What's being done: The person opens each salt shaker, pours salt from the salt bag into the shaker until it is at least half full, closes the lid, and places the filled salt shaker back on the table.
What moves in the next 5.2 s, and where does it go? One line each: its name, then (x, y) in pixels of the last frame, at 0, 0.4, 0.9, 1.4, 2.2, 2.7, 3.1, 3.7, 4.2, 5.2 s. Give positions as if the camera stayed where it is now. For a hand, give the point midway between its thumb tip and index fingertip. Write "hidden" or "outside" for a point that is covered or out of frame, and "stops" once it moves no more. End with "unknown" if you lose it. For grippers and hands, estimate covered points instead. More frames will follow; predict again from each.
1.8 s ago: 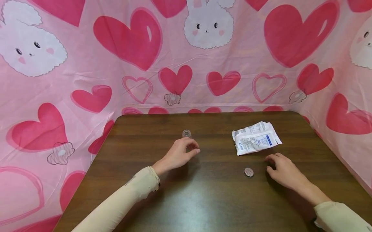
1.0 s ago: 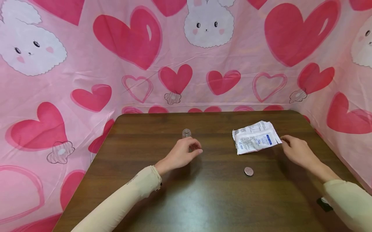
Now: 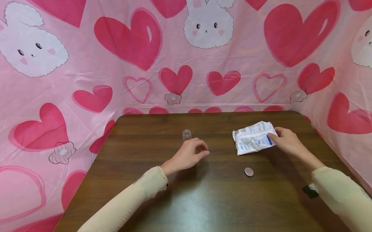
white salt bag with blue label: (255, 137) (254, 137) (250, 137) (247, 138) (243, 139) (240, 140) (239, 140) stops
left hand: (209, 154) (210, 154) (211, 154) (213, 154) (216, 154) (216, 154) (218, 154) (223, 150) (229, 149) (241, 132)
right hand: (273, 132) (271, 131) (267, 131) (264, 131) (259, 131) (255, 131) (253, 131) (250, 131) (247, 132) (249, 144)

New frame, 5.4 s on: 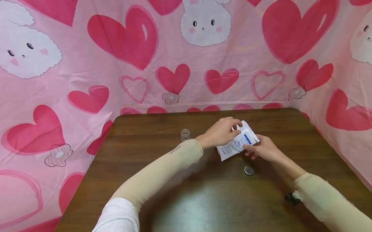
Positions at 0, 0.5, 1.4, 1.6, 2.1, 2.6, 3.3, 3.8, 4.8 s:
white salt bag with blue label: (237, 141) (236, 144) (232, 144) (231, 144) (230, 142) (228, 141) (229, 137) (231, 133) (232, 123)
left hand: (242, 130) (251, 133) (243, 131) (242, 131) (242, 129) (239, 127) (235, 123) (236, 121) (238, 109)
right hand: (246, 145) (245, 145) (242, 143) (240, 144) (234, 152) (231, 155) (235, 154) (239, 152) (231, 147)

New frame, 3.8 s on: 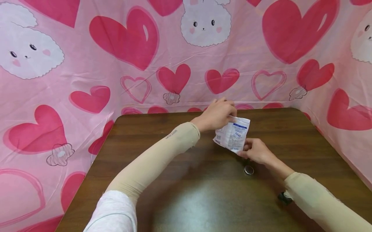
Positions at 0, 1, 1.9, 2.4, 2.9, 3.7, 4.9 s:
white salt bag with blue label: (231, 133) (233, 123) (232, 123) (231, 123) (232, 122) (228, 122) (224, 121)
left hand: (236, 121) (238, 109) (237, 108) (234, 108) (234, 108) (228, 108) (204, 116)
right hand: (239, 152) (231, 147) (222, 144) (223, 144) (224, 141) (226, 134) (225, 133)

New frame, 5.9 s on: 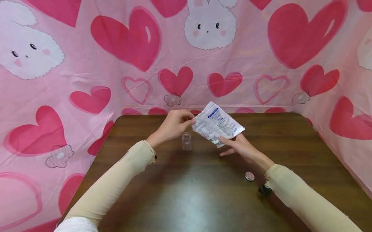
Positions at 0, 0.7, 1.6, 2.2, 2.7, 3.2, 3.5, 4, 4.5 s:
white salt bag with blue label: (217, 124) (213, 122) (209, 122) (207, 122) stops
left hand: (196, 122) (191, 122) (186, 124) (185, 125) (185, 125) stops
right hand: (219, 132) (215, 137) (213, 133) stops

